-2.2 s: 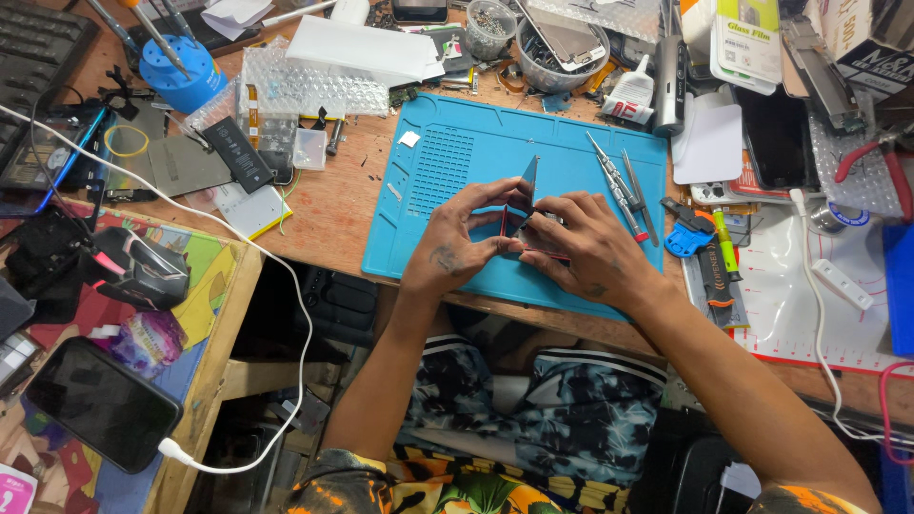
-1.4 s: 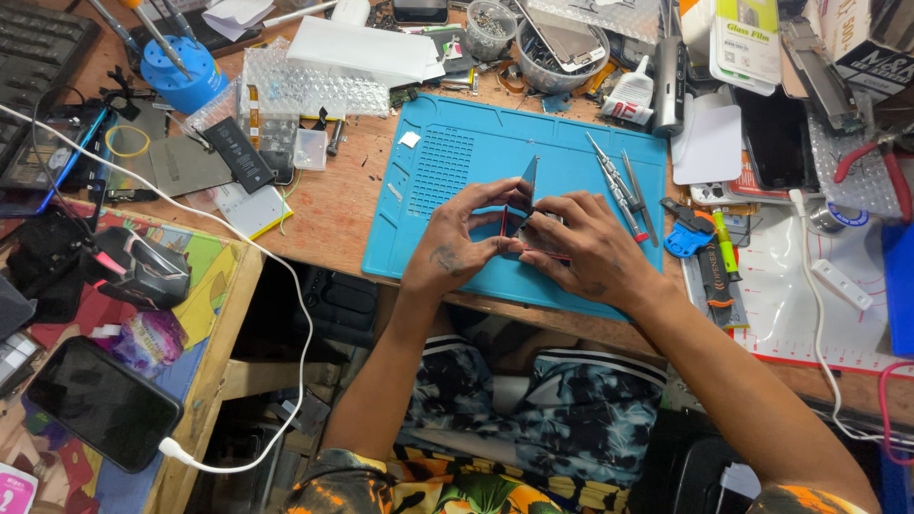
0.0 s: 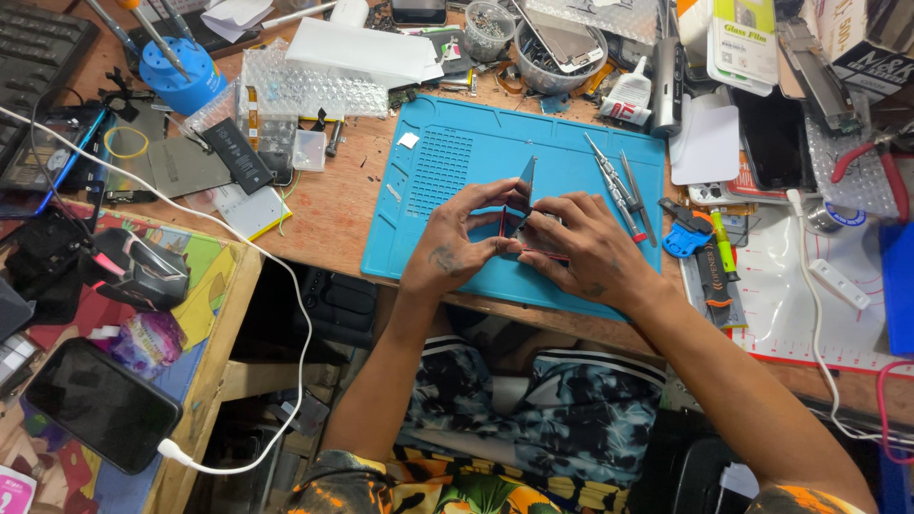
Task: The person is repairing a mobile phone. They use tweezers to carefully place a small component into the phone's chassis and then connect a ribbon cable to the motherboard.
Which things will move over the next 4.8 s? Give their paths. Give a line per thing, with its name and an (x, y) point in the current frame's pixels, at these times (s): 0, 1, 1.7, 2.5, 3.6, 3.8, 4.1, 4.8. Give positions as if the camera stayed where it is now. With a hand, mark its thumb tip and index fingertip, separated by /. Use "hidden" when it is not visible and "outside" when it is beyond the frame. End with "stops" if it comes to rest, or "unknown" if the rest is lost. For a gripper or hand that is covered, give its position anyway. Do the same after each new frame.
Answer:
right hand: (523, 264)/(530, 223) (523, 259)/(527, 213) (520, 260)/(525, 220) (522, 261)/(525, 220) (522, 262)/(529, 223) (523, 262)/(529, 224) (530, 256)/(540, 209) (648, 403)/(666, 385)

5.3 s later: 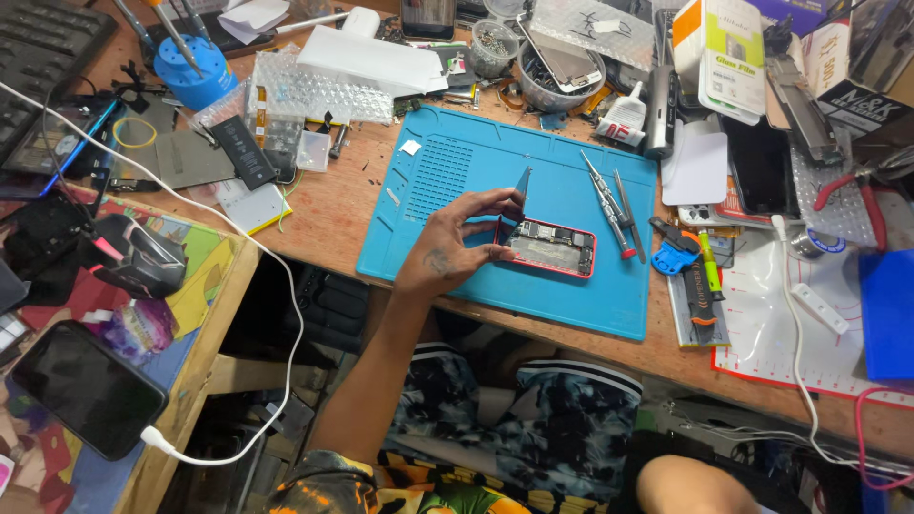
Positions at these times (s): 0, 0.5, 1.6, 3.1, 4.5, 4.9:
black phone screen panel: (514, 203) (510, 203) (519, 199) (523, 200) (533, 210) (532, 209)
right hand: (664, 431)/(677, 424) (596, 185)/(602, 179) (534, 249)/(526, 225) (527, 254)/(533, 224) (525, 259)/(537, 241) (527, 256)/(532, 243)

